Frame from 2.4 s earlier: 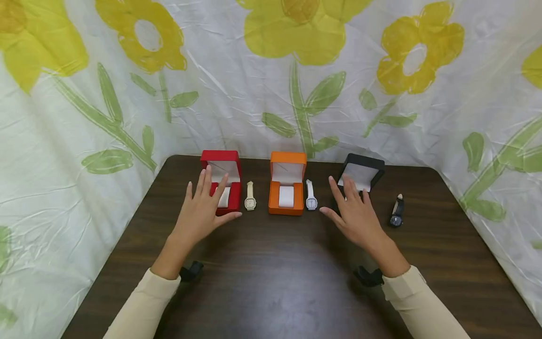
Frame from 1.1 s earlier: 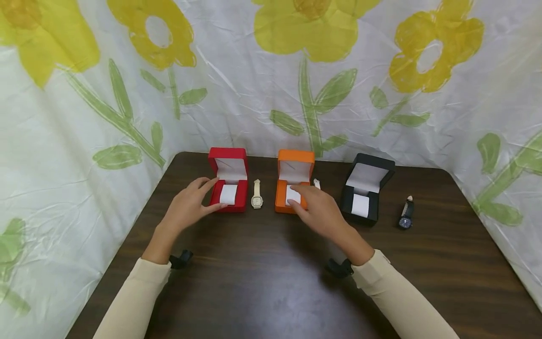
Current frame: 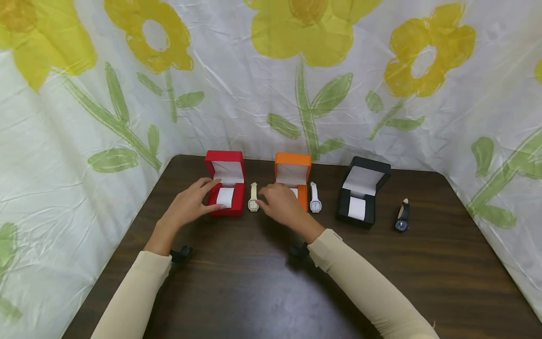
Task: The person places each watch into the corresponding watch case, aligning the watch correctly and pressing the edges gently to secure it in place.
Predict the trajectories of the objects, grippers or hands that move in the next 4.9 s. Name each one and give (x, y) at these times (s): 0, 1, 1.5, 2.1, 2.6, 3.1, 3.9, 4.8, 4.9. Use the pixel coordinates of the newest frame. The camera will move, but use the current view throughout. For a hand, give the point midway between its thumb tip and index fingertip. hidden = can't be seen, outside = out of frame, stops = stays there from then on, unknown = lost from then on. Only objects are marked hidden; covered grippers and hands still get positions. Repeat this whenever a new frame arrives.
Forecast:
right hand: (255, 199) (252, 208) (250, 210) (249, 209) (247, 208) stops

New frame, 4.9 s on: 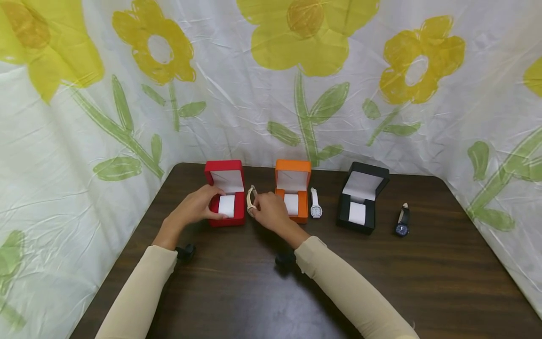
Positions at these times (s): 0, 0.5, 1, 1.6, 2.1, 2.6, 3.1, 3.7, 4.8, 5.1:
cream wristwatch: (251, 204) (253, 205) (255, 204) (261, 202) (269, 202) (280, 198) (288, 193) (298, 187) (305, 187) (303, 188)
white watch cushion: (226, 205) (227, 205) (226, 205) (225, 202) (223, 200) (237, 200) (258, 206) (273, 195) (287, 189) (288, 190)
left hand: (221, 207) (221, 206) (221, 206) (222, 204) (221, 202) (234, 202) (256, 207) (269, 196) (284, 189) (284, 190)
right hand: (248, 211) (250, 210) (252, 208) (258, 207) (266, 206) (277, 202) (284, 197) (295, 191) (305, 187) (303, 188)

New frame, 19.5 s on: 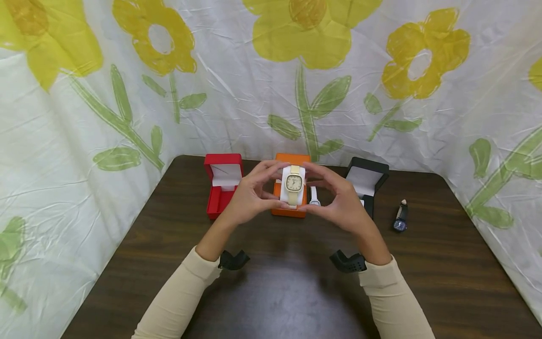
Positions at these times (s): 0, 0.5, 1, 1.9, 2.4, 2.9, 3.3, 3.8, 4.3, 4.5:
cream wristwatch: (293, 184) (294, 183) (288, 184) (267, 191) (252, 193) (243, 195) (236, 194) (229, 192) stops
white watch cushion: (292, 186) (293, 186) (287, 189) (266, 195) (251, 197) (243, 199) (236, 199) (229, 196) stops
left hand: (284, 185) (286, 185) (278, 186) (258, 194) (243, 196) (234, 198) (227, 197) (220, 195) stops
right hand: (298, 188) (298, 188) (291, 189) (271, 196) (254, 197) (244, 198) (238, 198) (232, 195) stops

